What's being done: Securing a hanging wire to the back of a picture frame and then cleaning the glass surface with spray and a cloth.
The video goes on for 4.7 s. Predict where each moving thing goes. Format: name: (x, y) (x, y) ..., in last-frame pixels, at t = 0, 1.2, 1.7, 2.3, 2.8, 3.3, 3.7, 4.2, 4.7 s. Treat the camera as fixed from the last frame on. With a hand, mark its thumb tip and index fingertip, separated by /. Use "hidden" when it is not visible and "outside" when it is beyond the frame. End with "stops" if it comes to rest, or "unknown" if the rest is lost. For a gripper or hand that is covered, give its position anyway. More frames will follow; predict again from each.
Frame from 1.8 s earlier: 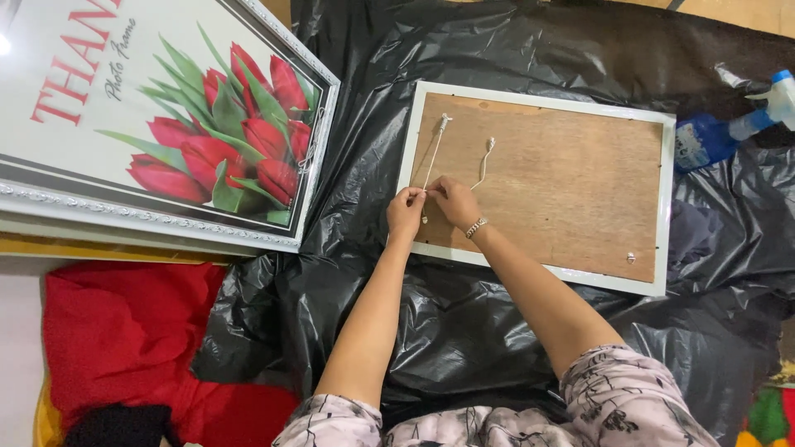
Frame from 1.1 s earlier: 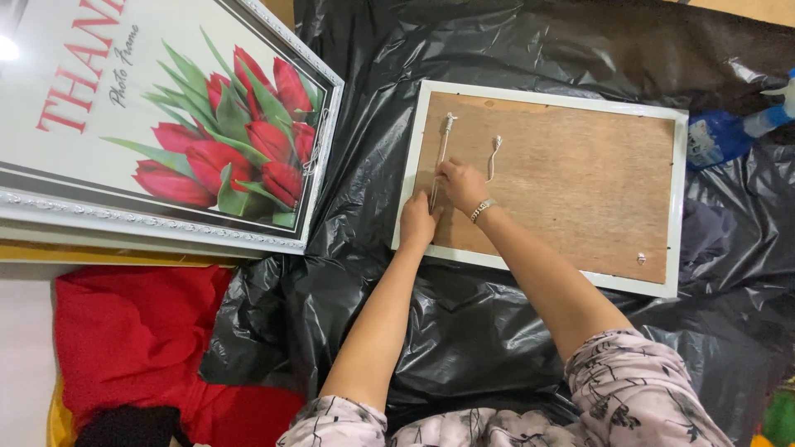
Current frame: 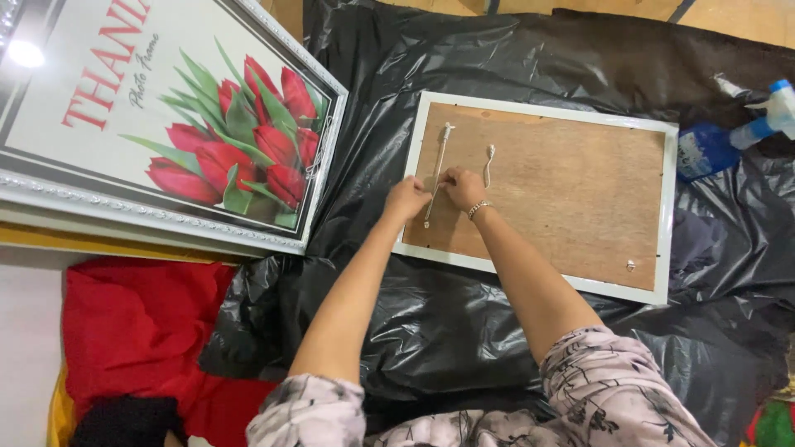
right hand: (441, 183)/(441, 180) (441, 189)/(439, 184) (435, 199)/(435, 196) (434, 210)/(429, 206) (427, 210)/(430, 210) (436, 210)/(436, 206) (456, 201)/(456, 209) (443, 203)/(441, 191) (437, 204)/(438, 201)

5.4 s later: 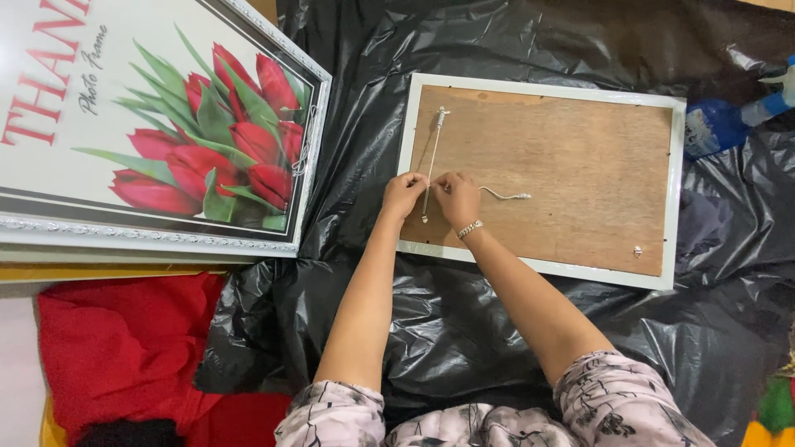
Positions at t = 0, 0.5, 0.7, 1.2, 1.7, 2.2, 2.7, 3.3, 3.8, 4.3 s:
right hand: (435, 187)/(439, 184) (432, 189)/(434, 185) (432, 189)/(434, 186) (432, 187)/(433, 186) (429, 193)/(428, 186) (429, 190)/(427, 185) (419, 196)/(426, 194) (425, 189)/(426, 194) (434, 194)/(430, 197) (426, 193)/(425, 200)

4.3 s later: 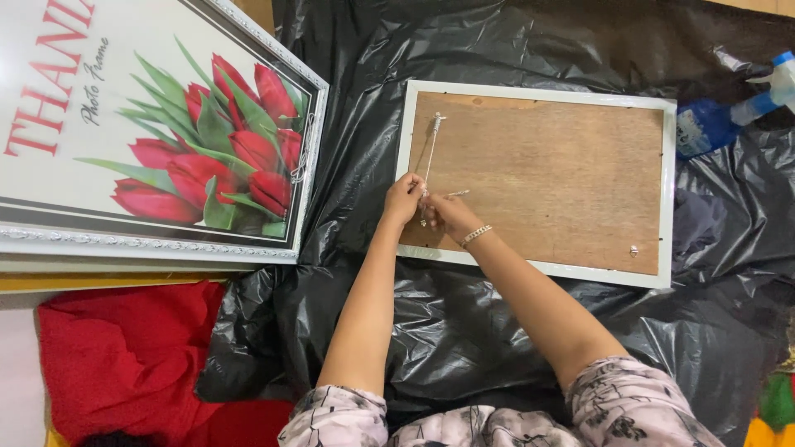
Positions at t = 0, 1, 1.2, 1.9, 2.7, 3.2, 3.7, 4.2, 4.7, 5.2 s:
right hand: (422, 199)/(421, 207) (430, 199)/(433, 194) (431, 196)/(435, 192) (427, 197)/(429, 196) (414, 205)/(418, 207) (425, 202)/(427, 200) (426, 199)/(425, 199) (445, 195)/(446, 203) (429, 201)/(429, 195) (430, 197)/(433, 195)

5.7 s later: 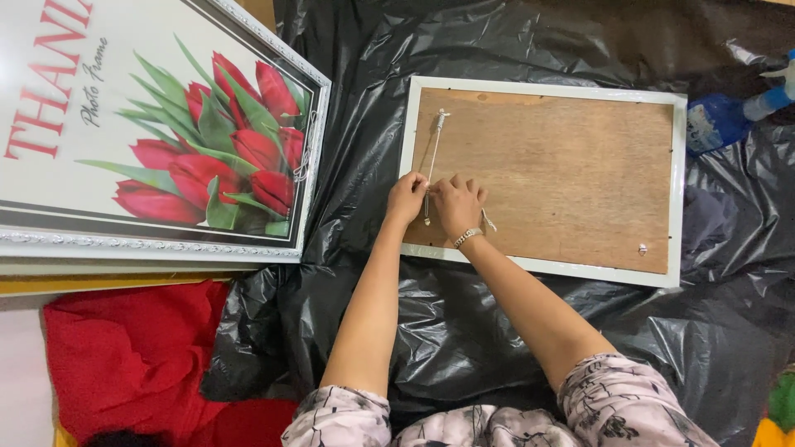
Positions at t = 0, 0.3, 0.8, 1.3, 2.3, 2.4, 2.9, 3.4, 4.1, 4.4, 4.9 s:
right hand: (437, 197)/(437, 193) (435, 196)/(438, 194) (432, 199)/(433, 197) (422, 206)/(427, 204) (431, 204)/(440, 204) (432, 203)/(439, 203) (430, 197)/(431, 200) (438, 197)/(438, 200) (458, 191)/(461, 181) (433, 198)/(434, 192) (435, 197)/(440, 193)

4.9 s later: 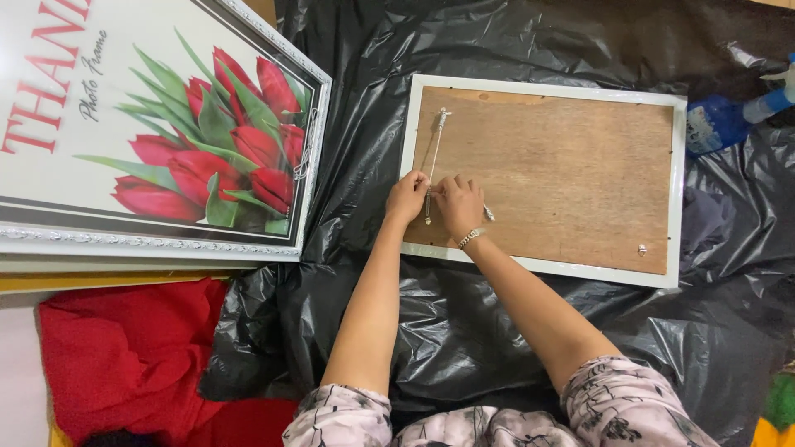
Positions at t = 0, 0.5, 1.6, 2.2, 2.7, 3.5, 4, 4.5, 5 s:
right hand: (435, 197)/(441, 194) (431, 195)/(431, 192) (430, 205)/(433, 204) (427, 207)/(431, 209) (453, 199)/(462, 208) (434, 203)/(435, 197) (437, 203)/(436, 199) (437, 197)/(439, 195) (440, 196)/(440, 195)

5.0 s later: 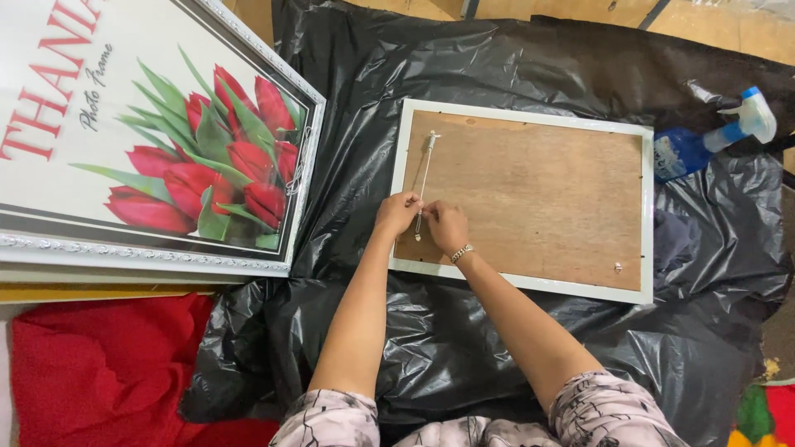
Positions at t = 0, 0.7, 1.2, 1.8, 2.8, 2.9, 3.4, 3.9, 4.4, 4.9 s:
right hand: (427, 214)/(428, 213) (422, 215)/(424, 216) (421, 222)/(419, 219) (411, 222)/(421, 223) (425, 220)/(425, 225) (434, 218)/(433, 221) (428, 221)/(429, 214) stops

